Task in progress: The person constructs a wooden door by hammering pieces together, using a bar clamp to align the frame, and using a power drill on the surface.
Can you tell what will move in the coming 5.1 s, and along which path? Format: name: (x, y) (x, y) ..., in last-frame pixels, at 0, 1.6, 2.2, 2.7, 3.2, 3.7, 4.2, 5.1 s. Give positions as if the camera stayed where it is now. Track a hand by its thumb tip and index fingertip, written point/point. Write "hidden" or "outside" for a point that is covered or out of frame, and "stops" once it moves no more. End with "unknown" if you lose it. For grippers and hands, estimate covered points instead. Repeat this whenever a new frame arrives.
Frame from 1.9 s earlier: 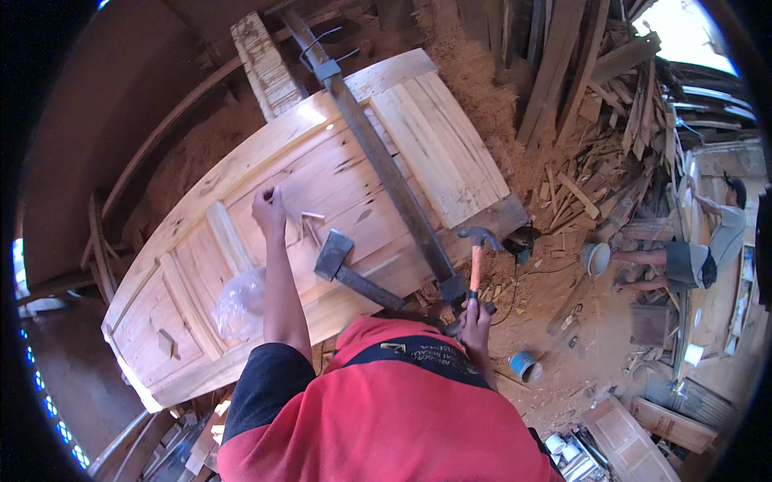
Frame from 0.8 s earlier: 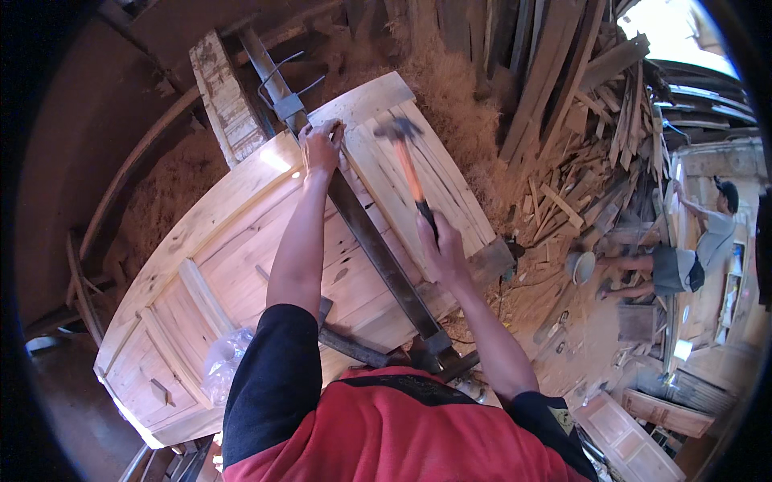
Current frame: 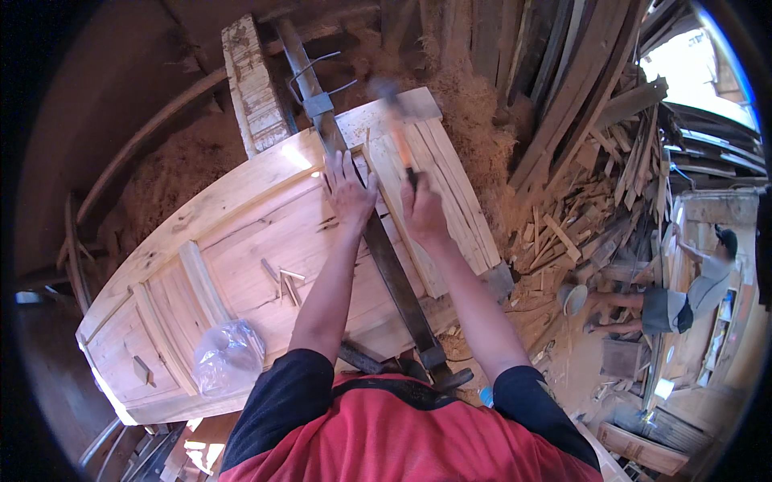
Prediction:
claw hammer with orange and black handle: (398, 135) (417, 96) (388, 154) (475, 318) (467, 299) (459, 288) (475, 262) (430, 129)
small wooden peg: hidden hidden hidden hidden (267, 260) (382, 116) (392, 116) hidden
left hand: (367, 172)/(347, 154) (351, 168)/(343, 157) (355, 164)/(347, 154) (277, 240)/(269, 236) (276, 259)/(268, 262) (388, 118)/(384, 112) (397, 116)/(398, 110) (381, 164)/(367, 140)
right hand: (403, 183)/(413, 182) (406, 167)/(410, 173) (401, 197)/(410, 201) (464, 356)/(461, 364) (458, 346)/(458, 352) (455, 334)/(453, 342) (467, 307)/(466, 313) (438, 169)/(447, 173)

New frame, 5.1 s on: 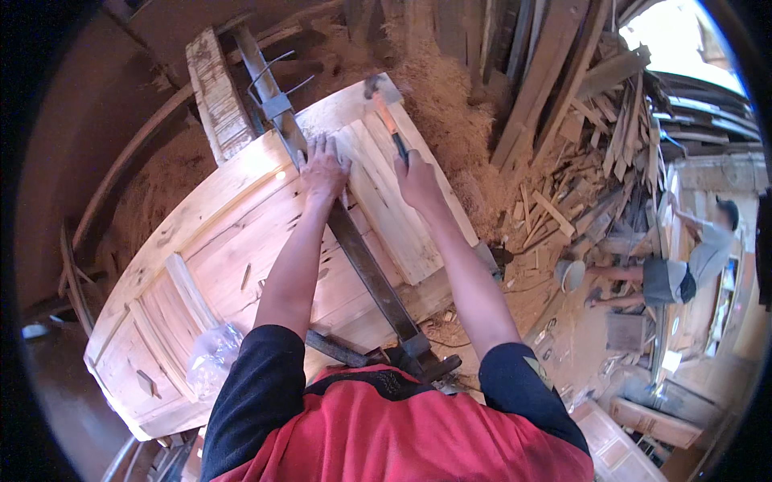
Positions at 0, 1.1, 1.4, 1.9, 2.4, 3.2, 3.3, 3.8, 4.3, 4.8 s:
claw hammer with orange and black handle: (385, 114) (493, 57) (411, 90) (404, 53) (420, 102) (382, 126) (402, 152) (299, 309) (272, 297) (272, 297)
long steel bar clamp: (343, 229) (343, 229) (343, 229) (343, 229) (343, 229) (343, 229) (343, 229) (343, 229) (343, 229) (350, 254)
left hand: (344, 157)/(328, 134) (339, 160)/(321, 139) (342, 160)/(328, 138) (338, 160)/(325, 142) (342, 159)/(328, 141) (347, 155)/(331, 136) (350, 157)/(332, 137) (287, 216)/(290, 203) (350, 369)/(349, 362) (430, 320)/(430, 308)
right hand: (397, 155)/(408, 158) (403, 129)/(410, 128) (411, 143)/(420, 146) (390, 140)/(401, 139) (397, 149)/(406, 147) (401, 167)/(410, 176) (419, 209)/(423, 212) (329, 346)/(340, 334) (411, 389)/(407, 391) (388, 348)/(377, 345)

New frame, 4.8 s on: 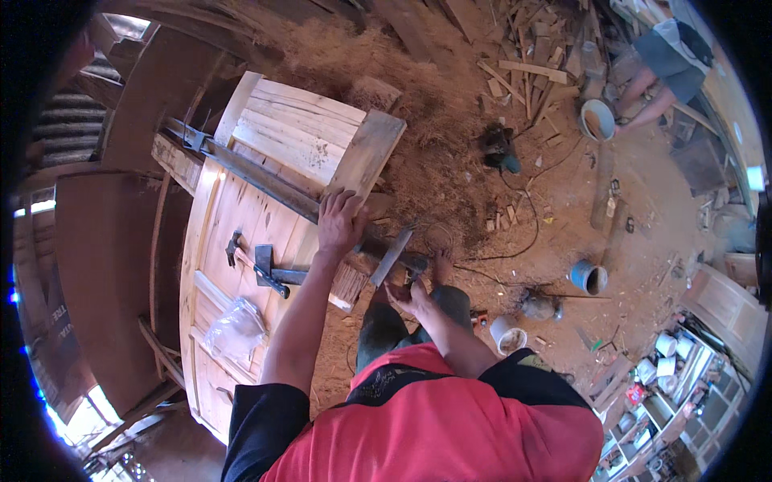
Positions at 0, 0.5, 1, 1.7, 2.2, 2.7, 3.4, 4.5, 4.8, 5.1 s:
long steel bar clamp: (287, 195) (281, 196) (291, 196) (282, 182) (275, 181) (280, 181) (283, 166) (293, 176) (258, 183) (249, 185)
left hand: (362, 209)/(357, 198) (364, 215)/(368, 202) (374, 208)/(380, 194) (366, 205)/(374, 204) (375, 209)/(385, 204) (383, 194)/(382, 186) (215, 161)/(213, 158) (223, 159)/(227, 162) (266, 188)/(277, 194) (264, 194)/(269, 191)
right hand: (407, 276)/(391, 276) (442, 221)/(432, 227) (384, 322)/(396, 323) (407, 273)/(402, 268) (410, 295)/(408, 291) (428, 271)/(443, 245) (437, 263)/(451, 256) (453, 282)/(464, 270) (432, 302)/(436, 280) (407, 301)/(425, 294)

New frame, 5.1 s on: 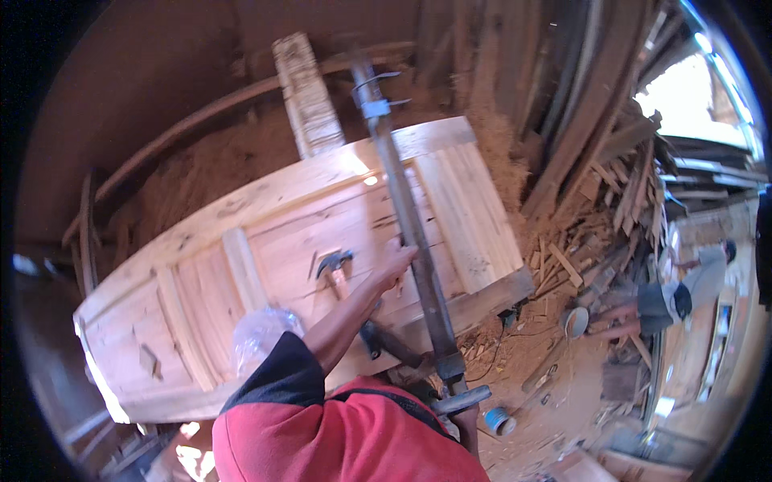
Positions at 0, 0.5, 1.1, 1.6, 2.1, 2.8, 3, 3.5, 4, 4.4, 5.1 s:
long steel bar clamp: (411, 229) (334, 252) (243, 294) (222, 321) (227, 346) (234, 324) (236, 315) (228, 338) (217, 340) (209, 326) (209, 326)
small flat wooden block: hidden hidden hidden hidden (205, 338) (192, 398) (205, 407) (205, 416) (197, 401) (209, 410) (287, 435)
left hand: (417, 250)/(417, 248) (346, 272)/(347, 264) (241, 291)/(242, 297) (221, 320)/(221, 324) (204, 335)/(210, 329) (183, 382)/(186, 377) (193, 391)/(196, 387) (192, 412)/(192, 406) (184, 402)/(183, 392) (201, 414)/(209, 410) (276, 474)/(281, 463)
right hand: (442, 398)/(455, 399) (426, 406)/(437, 406) (354, 427)/(360, 420) (299, 448)/(306, 442) (291, 437)/(297, 429) (298, 427)/(309, 419) (299, 423)/(304, 412) (271, 428)/(277, 422) (280, 433)/(282, 425) (313, 477)/(315, 475) (311, 475)/(316, 470)

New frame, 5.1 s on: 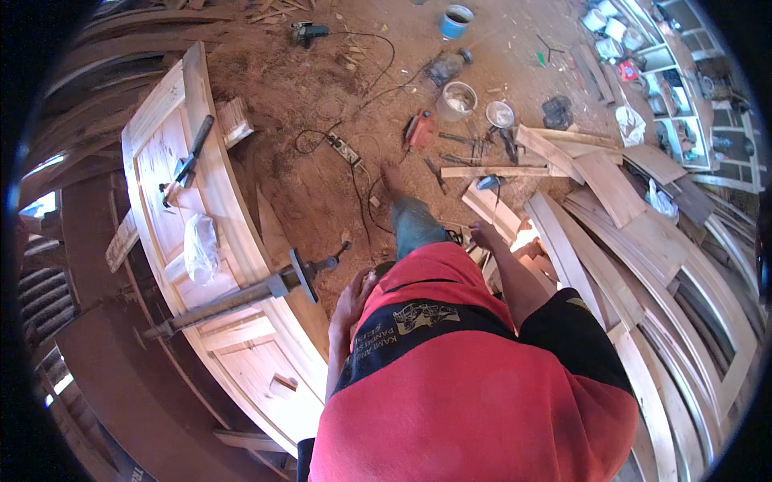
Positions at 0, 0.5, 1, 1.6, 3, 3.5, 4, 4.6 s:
small flat wooden block: (276, 245) (285, 173) (250, 110) (177, 64) hidden hidden hidden hidden
left hand: (370, 278)/(367, 267) (292, 172)/(292, 177) (261, 102)/(247, 108) (186, 53)/(178, 63) (146, 116)/(139, 130) (160, 102)/(144, 106) (159, 109)/(145, 111) (154, 109)/(141, 115)
right hand: (471, 239)/(467, 230) (439, 133)/(437, 128) (437, 123)/(437, 127) (346, 4)/(346, 6) (260, 93)/(265, 93) (238, 73)/(244, 76) (251, 59)/(257, 65) (275, 87)/(276, 83)

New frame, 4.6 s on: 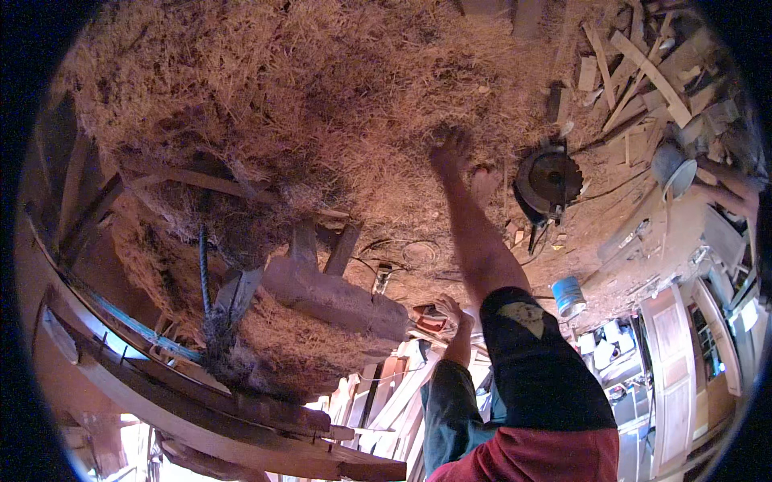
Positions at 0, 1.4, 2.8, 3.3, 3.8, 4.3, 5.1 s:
small flat wooden block: hidden hidden (167, 421) (296, 440) (358, 437) (390, 432) (289, 434)
small flat wooden block: hidden hidden (468, 196) (554, 339) outside (318, 450) hidden
left hand: (202, 425)/(164, 427) (192, 419)/(156, 416) (168, 420)/(155, 404) (247, 449)/(205, 444) (388, 430)/(376, 423) (383, 431)/(389, 430) (288, 438)/(286, 429)
right hand: (434, 141)/(446, 127) (424, 152)/(439, 138) (484, 195)/(478, 185) (558, 346)/(572, 325) (356, 481)/outside (310, 446)/(304, 445) (291, 446)/(288, 447)

